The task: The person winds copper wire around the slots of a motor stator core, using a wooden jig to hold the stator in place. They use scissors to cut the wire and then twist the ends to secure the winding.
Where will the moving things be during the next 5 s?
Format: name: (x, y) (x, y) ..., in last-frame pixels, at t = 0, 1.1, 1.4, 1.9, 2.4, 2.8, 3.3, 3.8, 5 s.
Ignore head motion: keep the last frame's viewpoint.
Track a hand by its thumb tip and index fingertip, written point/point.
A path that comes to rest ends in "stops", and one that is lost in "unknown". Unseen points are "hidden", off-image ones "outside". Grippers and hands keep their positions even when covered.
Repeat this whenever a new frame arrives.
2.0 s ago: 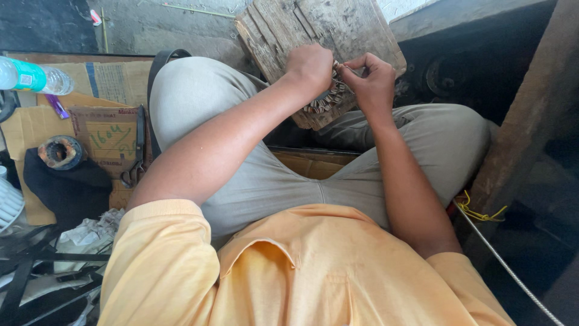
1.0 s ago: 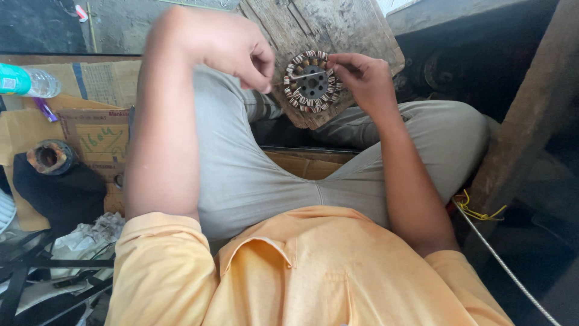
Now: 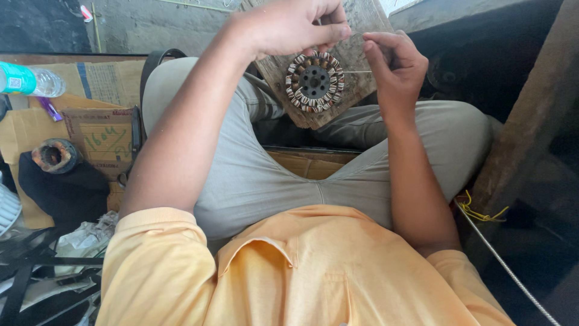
thin white string: (357, 72) (346, 65) (344, 67) (343, 68) (347, 83) (339, 63) (314, 74) (309, 70) (320, 67)
left hand: (349, 32)/(337, 37) (311, 59)/(312, 57) (311, 58)/(314, 55) (311, 59)/(311, 57) (323, 71)/(317, 62) (321, 71)/(320, 69) (282, 74)/(278, 68) (260, 75)/(253, 72) (304, 70)/(295, 76)
right hand: (367, 45)/(368, 39) (346, 64)/(354, 65) (345, 67)/(351, 69) (342, 69)/(350, 72) (348, 58)/(352, 61) (342, 61)/(346, 62) (340, 63)/(334, 54) (341, 72)/(337, 59) (335, 76)/(334, 64)

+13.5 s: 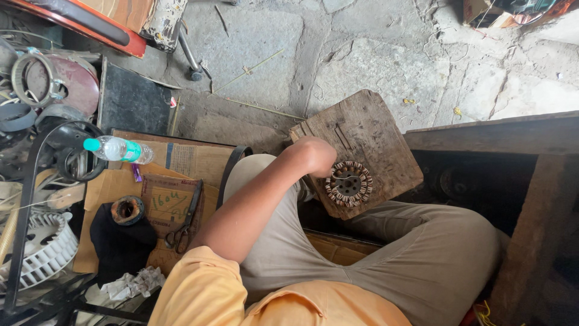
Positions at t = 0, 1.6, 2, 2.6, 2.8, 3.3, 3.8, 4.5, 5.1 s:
thin white string: (344, 177) (344, 174) (344, 174) (345, 174) (346, 173) (350, 170) (355, 168) (383, 178) (388, 179)
left hand: (325, 172)/(316, 167) (327, 169)/(315, 165) (328, 168)/(317, 164) (326, 169)/(317, 164) (328, 169)/(318, 162) (334, 158)/(320, 155) (362, 164)/(353, 157) (403, 162)/(389, 161) (382, 170)/(378, 161)

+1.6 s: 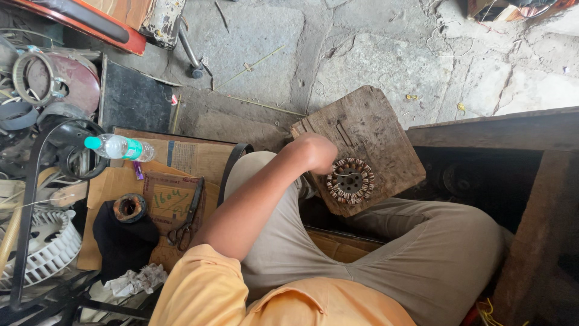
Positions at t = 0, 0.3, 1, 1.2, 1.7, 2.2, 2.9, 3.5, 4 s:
thin white string: (345, 175) (345, 174) (346, 174) (346, 173) (350, 170) (356, 169) (383, 178) (389, 179) (386, 172)
left hand: (327, 169)/(315, 165) (328, 169)/(317, 164) (327, 169)/(318, 164) (328, 170)/(318, 163) (334, 158)/(320, 155) (362, 164)/(353, 157) (403, 162)/(389, 161) (382, 171)/(378, 161) (373, 177)/(375, 177)

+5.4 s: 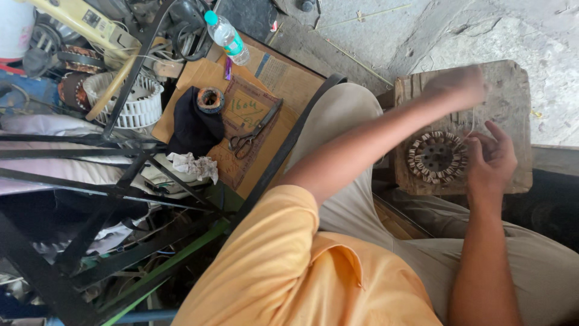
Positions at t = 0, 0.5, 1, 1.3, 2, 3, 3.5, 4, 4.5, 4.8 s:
metal scissors: (256, 129) (272, 117) (256, 82) (361, 85) (489, 170) (502, 208) (515, 173) (525, 175) stops
thin white string: (470, 127) (470, 143) (470, 143) (470, 143) hidden hidden hidden (469, 168) (486, 170) (498, 178)
left hand: (493, 87)/(475, 87) (275, 124)/(266, 111) (263, 75)/(260, 72) (368, 34)/(367, 29) (512, 150)/(503, 148) (466, 152)/(472, 152) (461, 151)/(464, 151) (482, 162)/(486, 160) (507, 147)/(541, 112) (479, 180)/(488, 161)
right hand: (473, 140)/(487, 123) (500, 155)/(522, 142) (507, 159)/(522, 147) (527, 184)/(532, 173) (449, 211)/(472, 198) (470, 221)/(461, 231) (478, 199)/(510, 196) (472, 178)/(484, 165) (554, 160)/(541, 153) outside/(578, 149)

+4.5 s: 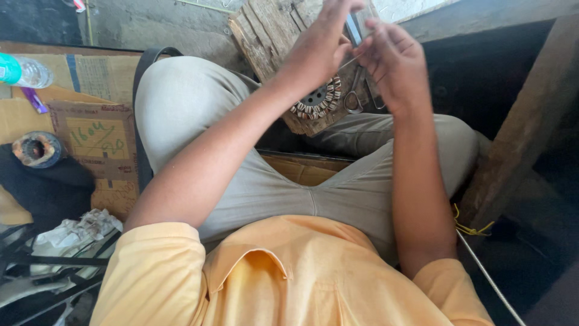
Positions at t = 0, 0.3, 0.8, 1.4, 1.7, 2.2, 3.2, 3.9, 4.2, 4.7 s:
thin white string: (347, 62) (361, 63) (362, 50) (351, 66) (335, 78) (333, 86) (336, 83) (338, 74) (342, 61) (338, 56)
left hand: (344, 36)/outside (343, 79)/(341, 56) (325, 59)/(326, 65) (315, 68)/(320, 69) (317, 62)/(321, 59) (317, 62)/(319, 59) (318, 70)/(325, 70) (318, 66)/(322, 65) stops
right hand: (382, 30)/(371, 28) (399, 16)/(395, 6) (403, 25)/(401, 15) (365, 55)/(361, 49) (345, 72)/(341, 63) (337, 76)/(335, 67) (335, 77)/(341, 70) (336, 75)/(338, 66) (341, 71)/(346, 61) (333, 77)/(342, 56)

